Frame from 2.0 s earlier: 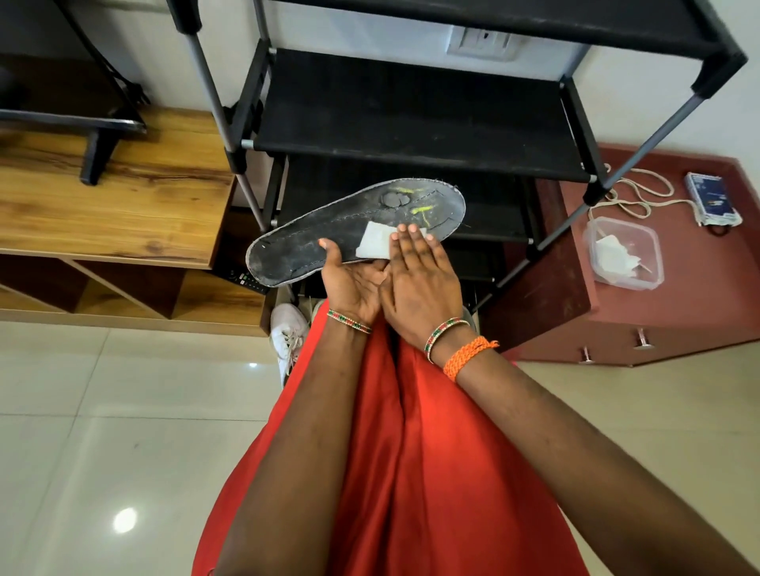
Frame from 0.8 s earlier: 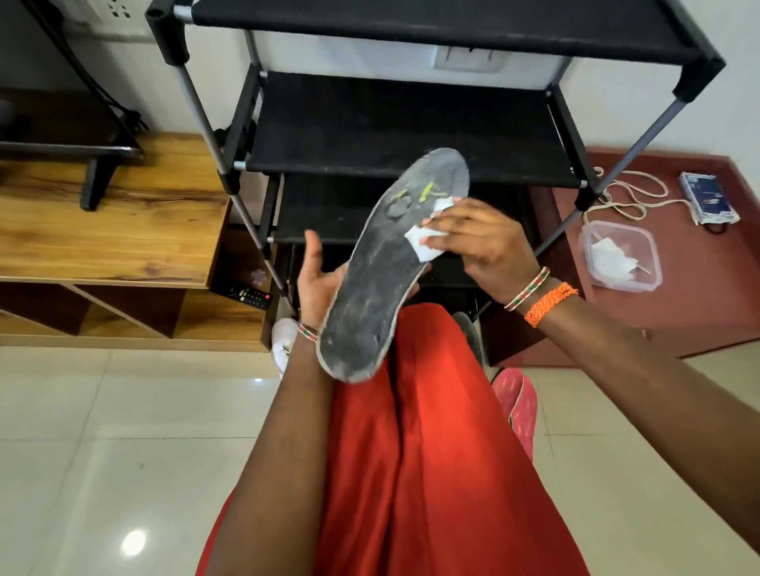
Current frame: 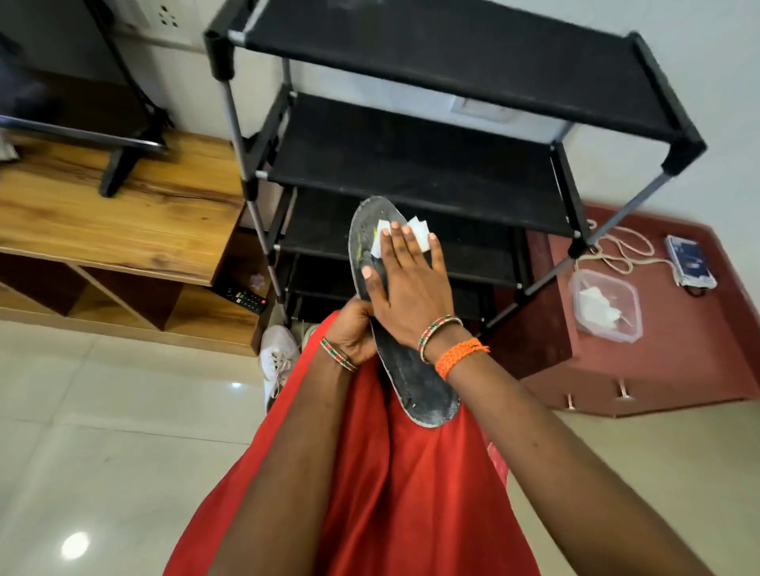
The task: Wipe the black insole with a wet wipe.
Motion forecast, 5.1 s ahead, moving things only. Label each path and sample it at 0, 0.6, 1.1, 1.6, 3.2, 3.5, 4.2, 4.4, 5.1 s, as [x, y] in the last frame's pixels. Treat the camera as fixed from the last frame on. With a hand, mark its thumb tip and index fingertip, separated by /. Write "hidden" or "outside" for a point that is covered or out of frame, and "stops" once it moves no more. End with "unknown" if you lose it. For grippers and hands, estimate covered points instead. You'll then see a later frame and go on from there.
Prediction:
black insole with ring mark: [398, 327] [409, 348] [406, 366] [406, 365] hidden [392, 318] [393, 330] stops
white wet wipe: [400, 235] [414, 245] [414, 261] [426, 273] [376, 267] [408, 221] [380, 252] [403, 240] [402, 242]
left hand: [393, 305]/[409, 279] [410, 321]/[426, 290] [404, 292]/[428, 287] [415, 324]/[432, 302] unknown
right hand: [369, 268]/[387, 226] [375, 272]/[393, 233] [377, 286]/[391, 248] [390, 296]/[405, 257] [381, 288]/[377, 260] [430, 228]/[414, 219] [393, 265]/[379, 242] [414, 249]/[410, 214] [412, 249]/[408, 234]

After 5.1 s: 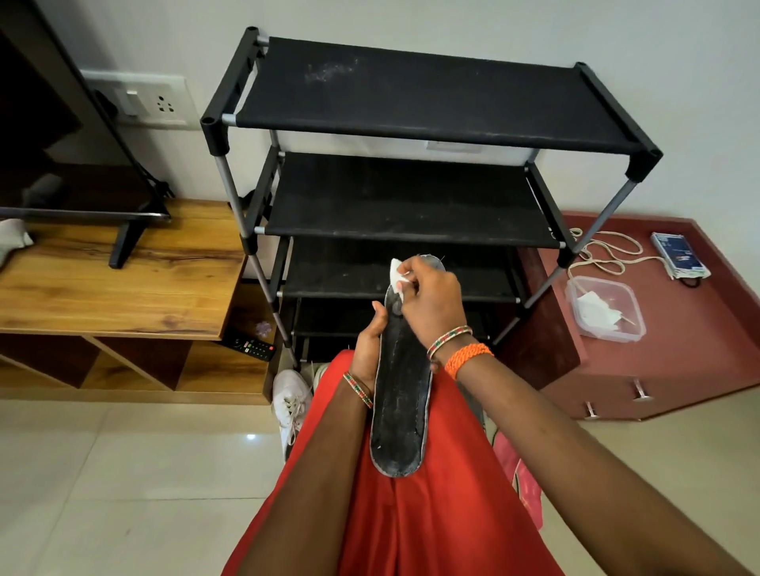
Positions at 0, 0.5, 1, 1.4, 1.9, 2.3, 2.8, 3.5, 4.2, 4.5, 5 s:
white wet wipe: [398, 276] [413, 279] [401, 296] [396, 298] [418, 274] [399, 305] [406, 267] [415, 304] [404, 310] [414, 301] [421, 294]
left hand: [381, 304]/[429, 311] [390, 301]/[442, 318] [391, 308]/[435, 325] [387, 301]/[438, 318] [395, 298]/[446, 317] [383, 299]/[436, 319] [376, 299]/[429, 315] [378, 301]/[421, 307] [347, 310]/[386, 309] [360, 311]/[401, 313] [365, 313]/[403, 317]
right hand: [408, 281]/[402, 268] [436, 302]/[419, 292] [421, 318]/[395, 306] [422, 312]/[399, 319] [438, 282]/[418, 279] [425, 309]/[398, 315] [428, 288]/[402, 270] [424, 307]/[412, 293] [409, 313]/[407, 306] [421, 305]/[415, 296] [431, 297]/[423, 288]

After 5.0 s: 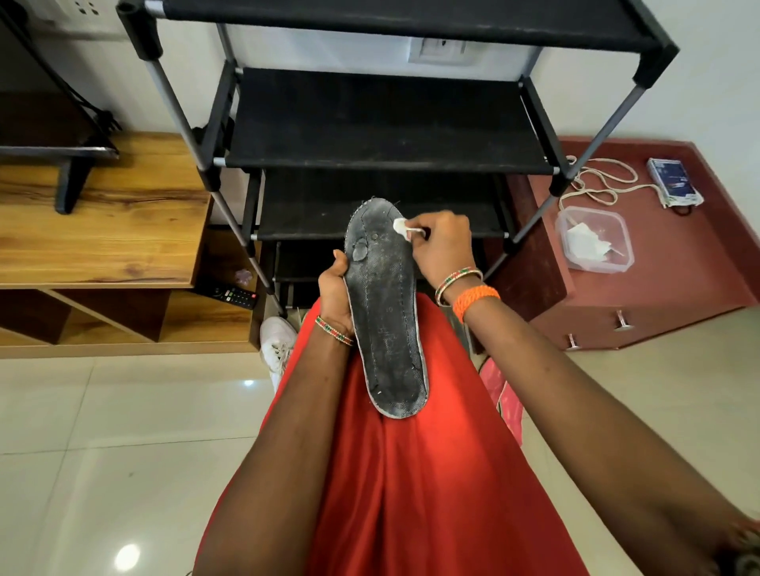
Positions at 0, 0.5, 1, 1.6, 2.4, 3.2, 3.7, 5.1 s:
black insole with ring mark: [386, 309] [393, 313] [387, 323] [388, 328] [383, 325] [385, 334] [384, 337] [373, 319]
white wet wipe: [404, 228] [406, 226] [390, 229] [381, 211] [405, 222] [354, 232] [388, 211] [344, 268]
left hand: [343, 251]/[384, 253] [354, 248]/[399, 255] [361, 239]/[395, 238] [363, 247]/[394, 244] [359, 244]/[405, 242] [368, 260]/[382, 258] [375, 260]/[410, 258] [335, 236]/[377, 240]
right hand: [415, 231]/[406, 222] [419, 230]/[405, 223] [392, 233]/[388, 230] [387, 215]/[379, 210] [405, 202]/[407, 205] [362, 261]/[352, 265] [409, 218]/[389, 210] [366, 270]/[345, 282]

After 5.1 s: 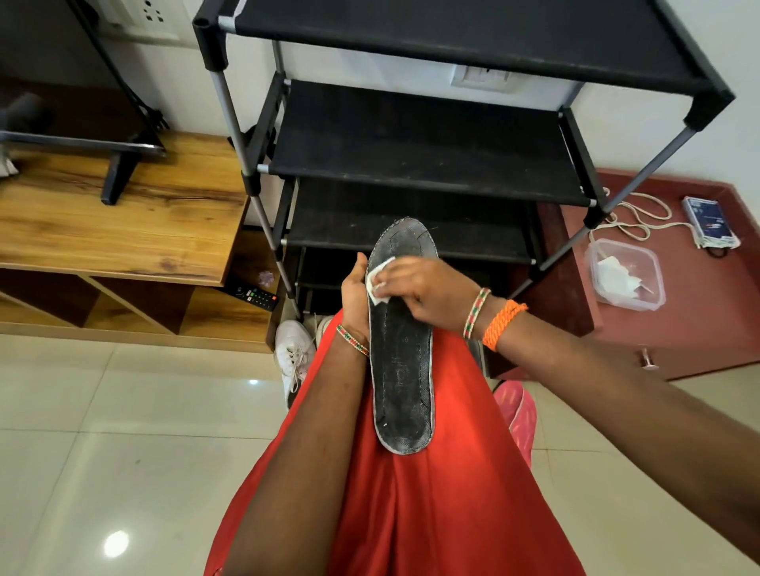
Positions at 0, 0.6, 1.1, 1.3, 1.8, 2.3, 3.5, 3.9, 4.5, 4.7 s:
black insole with ring mark: [401, 336] [407, 327] [406, 333] [406, 326] [424, 268] [486, 228] [567, 242] [558, 273] [505, 327] [468, 351]
white wet wipe: [378, 283] [402, 274] [387, 282] [401, 277] [471, 270] [534, 241] [632, 262] [618, 276] [552, 341] [507, 359]
left hand: [370, 250]/[413, 259] [366, 248]/[417, 252] [363, 253]/[414, 256] [363, 248]/[412, 250] [374, 207]/[409, 211] [477, 240]/[484, 219] [541, 254]/[551, 238] [528, 281]/[548, 276] [485, 313]/[487, 325] [448, 312]/[446, 326]
right hand: [399, 287]/[376, 296] [431, 281]/[401, 277] [414, 294]/[384, 295] [429, 284]/[399, 285] [442, 267]/[440, 277] [495, 241]/[500, 250] [583, 257]/[591, 269] [567, 275]/[580, 292] [522, 343]/[531, 349] [500, 357]/[499, 363]

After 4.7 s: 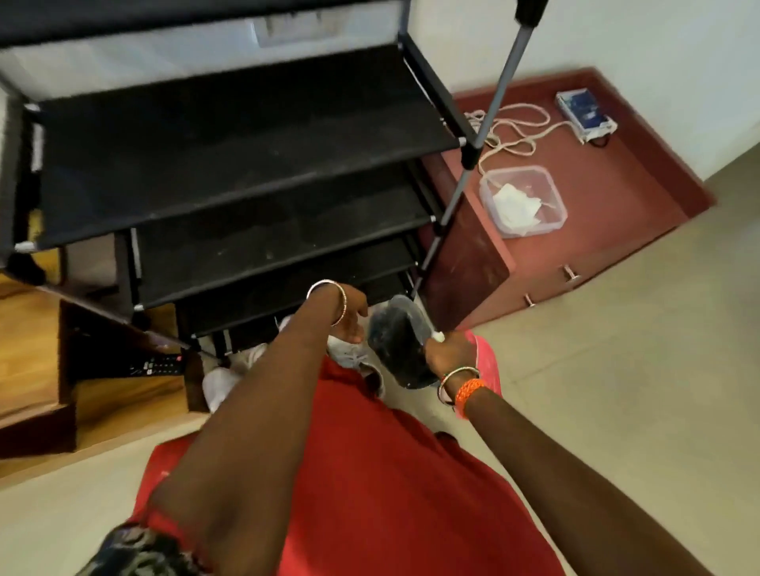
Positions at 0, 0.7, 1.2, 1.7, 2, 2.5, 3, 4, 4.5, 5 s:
black insole with ring mark: [399, 342] [386, 345] [391, 343] [386, 343] [393, 342] [358, 337] stops
white wet wipe: [438, 337] [413, 352] [423, 348] [433, 345] [431, 329] [445, 266] [380, 232] [324, 214] [330, 192] [272, 228]
dusty grey-black insole: [416, 316] [416, 316] [415, 331] [410, 336] [416, 328] [399, 290] [334, 270] [265, 214] [282, 217] [269, 207]
left hand: [360, 314]/[364, 329] [380, 331]/[379, 322] [392, 334]/[386, 317] [389, 327]/[384, 317] [392, 312]/[396, 307] [378, 294]/[379, 310] [300, 287]/[311, 300] [263, 269]/[277, 212] [282, 303]/[292, 226] [259, 261]/[281, 235]
right hand: [430, 340]/[432, 344] [410, 349]/[415, 351] [426, 357]/[438, 351] [434, 349]/[440, 348] [426, 330]/[435, 327] [421, 276]/[430, 277] [351, 250]/[372, 275] [303, 212]/[307, 233] [288, 177]/[337, 182] [289, 233]/[266, 200]

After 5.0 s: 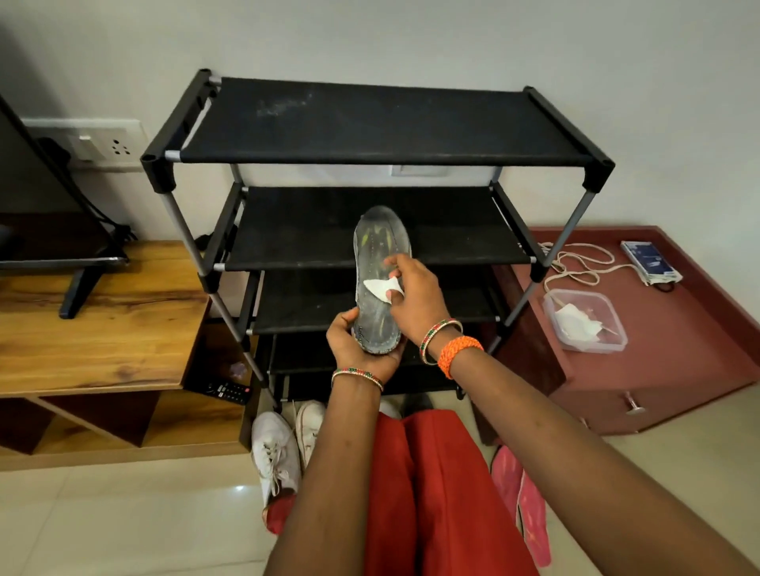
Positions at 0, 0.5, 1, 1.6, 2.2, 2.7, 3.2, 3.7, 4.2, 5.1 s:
white wet wipe: [382, 287] [368, 320] [378, 314] [377, 341] [391, 327] [381, 339] [382, 336] [377, 341] [373, 326] [379, 293]
left hand: [368, 308]/[387, 294] [354, 301]/[389, 296] [355, 308]/[390, 301] [357, 312]/[398, 306] [359, 312]/[397, 304] [355, 314]/[396, 307] [355, 316]/[396, 306] [355, 316]/[393, 307] [373, 326]/[398, 318] [352, 305]/[390, 304]
right hand: [393, 294]/[384, 268] [386, 325]/[374, 325] [395, 313]/[369, 301] [401, 346]/[375, 348] [406, 333]/[383, 333] [387, 350]/[373, 348] [392, 345]/[375, 345] [392, 348]/[373, 348] [387, 331]/[365, 322] [394, 294]/[378, 287]

